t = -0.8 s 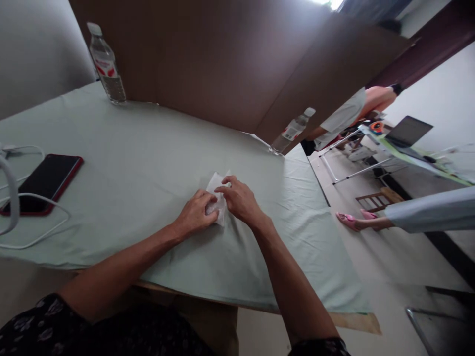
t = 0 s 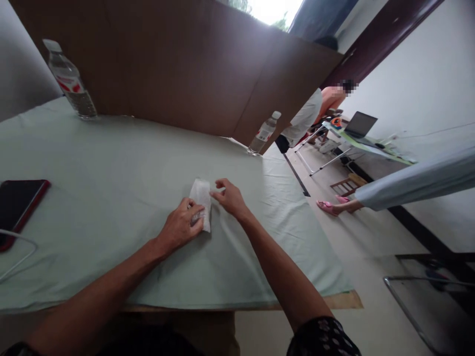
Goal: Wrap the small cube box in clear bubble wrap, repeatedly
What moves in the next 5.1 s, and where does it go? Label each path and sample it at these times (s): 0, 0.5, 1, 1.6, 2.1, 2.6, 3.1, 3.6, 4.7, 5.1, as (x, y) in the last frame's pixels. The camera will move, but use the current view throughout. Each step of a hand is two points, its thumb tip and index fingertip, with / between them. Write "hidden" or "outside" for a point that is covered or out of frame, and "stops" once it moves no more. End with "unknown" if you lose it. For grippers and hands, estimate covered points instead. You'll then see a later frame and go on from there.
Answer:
clear bubble wrap sheet: (200, 204) (202, 202) (202, 209) (201, 216) (199, 213) (200, 215) (201, 216) (201, 217) (197, 214) (198, 218)
left hand: (200, 217)/(205, 209) (201, 217)/(208, 212) (199, 216)/(196, 201) (195, 218)/(196, 210) (197, 216)/(197, 201) (198, 216)/(198, 212) (198, 221)/(196, 207) (197, 226)/(199, 208) (199, 223)/(198, 198) (200, 223)/(196, 195)
right hand: (210, 194)/(213, 184) (200, 195)/(205, 193) (205, 200)/(202, 203) (202, 222)/(197, 210) (200, 213)/(197, 216) (200, 227)/(200, 211) (206, 219)/(215, 200) (202, 227)/(199, 211) (200, 213)/(200, 211) (202, 204)/(198, 210)

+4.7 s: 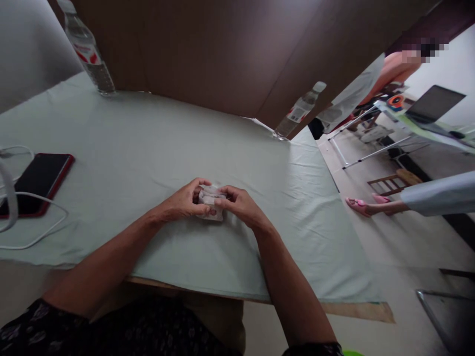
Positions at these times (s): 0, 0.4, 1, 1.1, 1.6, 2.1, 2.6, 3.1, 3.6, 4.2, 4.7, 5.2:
clear bubble wrap sheet: (212, 201) (212, 205) (206, 198) (205, 198) (202, 199) (204, 199) (204, 198) (206, 193) (204, 195) (205, 193) stops
small cream cube box with red logo: (212, 209) (213, 211) (209, 204) (207, 203) (203, 199) (207, 198) (206, 198) (207, 194) (204, 196) (202, 194) (206, 195) (209, 201)
left hand: (213, 211)/(213, 184) (214, 211)/(211, 180) (208, 196)/(207, 179) (208, 194)/(206, 179) (201, 190)/(202, 176) (201, 190)/(203, 177) (197, 193)/(198, 166) (197, 203)/(208, 173) (200, 202)/(206, 170) (203, 204)/(203, 173) (203, 202)/(206, 172) (203, 186)/(205, 176)
right hand: (214, 199)/(215, 197) (217, 191)/(213, 196) (210, 190)/(206, 190) (210, 191)/(204, 189) (205, 205)/(201, 193) (205, 206)/(208, 184) (205, 211)/(214, 176) (204, 204)/(210, 180) (205, 202)/(204, 190) (208, 192)/(208, 184) (212, 178)/(209, 181) (222, 140)/(220, 144)

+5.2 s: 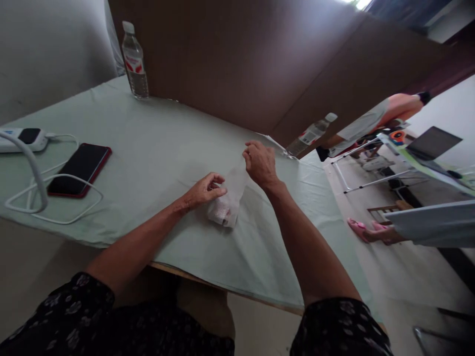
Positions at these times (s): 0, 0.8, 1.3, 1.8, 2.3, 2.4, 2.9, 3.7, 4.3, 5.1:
clear bubble wrap sheet: (226, 200) (228, 197) (228, 200) (226, 201) (227, 191) (227, 190) (227, 191) (228, 189) (228, 204) (224, 203)
small cream cube box with red logo: (225, 213) (225, 213) (225, 213) (225, 213) (225, 213) (225, 213) (225, 213) (225, 213) (225, 213) (275, 212)
left hand: (227, 191)/(226, 182) (217, 189)/(219, 185) (218, 184)/(220, 184) (223, 195)/(218, 199) (205, 181)/(203, 178) (203, 182)/(203, 177) (208, 185)/(206, 182) (208, 189)/(211, 173) (219, 204)/(223, 191) (214, 218)/(223, 188)
right hand: (244, 153)/(241, 156) (245, 195)/(241, 198) (241, 187)/(238, 192) (237, 187)/(232, 191) (252, 188)/(248, 189) (250, 190)/(250, 186) (251, 192)/(251, 184) (243, 193)/(243, 185) (245, 208)/(240, 205) (262, 212)/(266, 196)

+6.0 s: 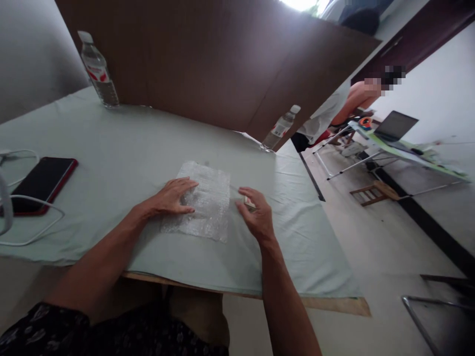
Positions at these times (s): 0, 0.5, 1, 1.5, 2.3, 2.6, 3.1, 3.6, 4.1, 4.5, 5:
clear bubble wrap sheet: (199, 201) (199, 201) (199, 201) (199, 201) (199, 201) (199, 201) (199, 201) (201, 198) (201, 187) stops
small cream cube box with red logo: (249, 202) (249, 198) (207, 201) (209, 194) (203, 198) (203, 198) (202, 198) (202, 198) (202, 198) (203, 197) (202, 201)
left hand: (192, 209)/(197, 185) (190, 211)/(196, 187) (192, 212)/(198, 183) (191, 212)/(197, 182) (191, 212)/(197, 183) (191, 213)/(197, 184) (191, 212)/(197, 184) (187, 198)/(197, 188) (199, 211)/(196, 199) (202, 195)/(197, 199) (203, 196)/(194, 199)
right hand: (237, 203)/(237, 190) (241, 203)/(246, 191) (202, 209)/(201, 190) (205, 203)/(209, 187) (202, 207)/(205, 188) (203, 208)/(205, 188) (207, 207)/(211, 186) (205, 233)/(199, 230) (213, 203)/(212, 205) (209, 195)/(210, 198) (208, 196)/(208, 199)

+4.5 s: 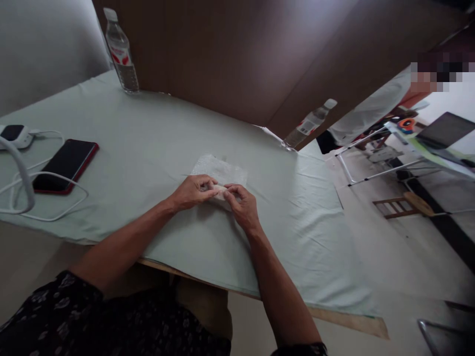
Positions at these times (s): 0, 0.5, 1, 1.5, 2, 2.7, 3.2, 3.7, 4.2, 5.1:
clear bubble wrap sheet: (218, 180) (219, 182) (220, 183) (220, 184) (219, 184) (215, 182) (215, 182) (216, 182) (218, 183) (231, 185)
left hand: (218, 191)/(212, 194) (219, 192)/(210, 194) (218, 193)/(208, 195) (214, 192)/(214, 187) (214, 192)/(215, 187) (193, 185)/(197, 180) (199, 185)/(187, 188) (198, 185)/(190, 182) (199, 187)/(193, 188) (213, 195)/(216, 194)
right hand: (225, 191)/(225, 195) (224, 192)/(223, 196) (224, 193)/(223, 196) (224, 193)/(224, 196) (228, 199)/(224, 198) (210, 205)/(209, 194) (209, 204)/(208, 193) (210, 203)/(208, 194) (211, 204)/(207, 193) (219, 207)/(215, 204)

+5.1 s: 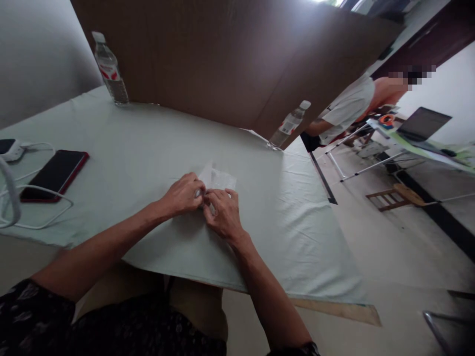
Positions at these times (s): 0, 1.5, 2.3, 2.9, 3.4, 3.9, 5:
clear bubble wrap sheet: (217, 183) (214, 188) (211, 183) (207, 181) (206, 185) (207, 186) (207, 196)
left hand: (200, 194)/(203, 193) (202, 200)/(209, 195) (204, 201)/(210, 199) (204, 197)/(207, 183) (205, 199)/(210, 185) (206, 200)/(214, 188) (202, 199)/(202, 180)
right hand: (206, 205)/(203, 202) (217, 198)/(231, 185) (208, 194)/(222, 176) (207, 204)/(203, 176) (215, 198)/(214, 180) (210, 179)/(215, 177) (206, 194)/(204, 196)

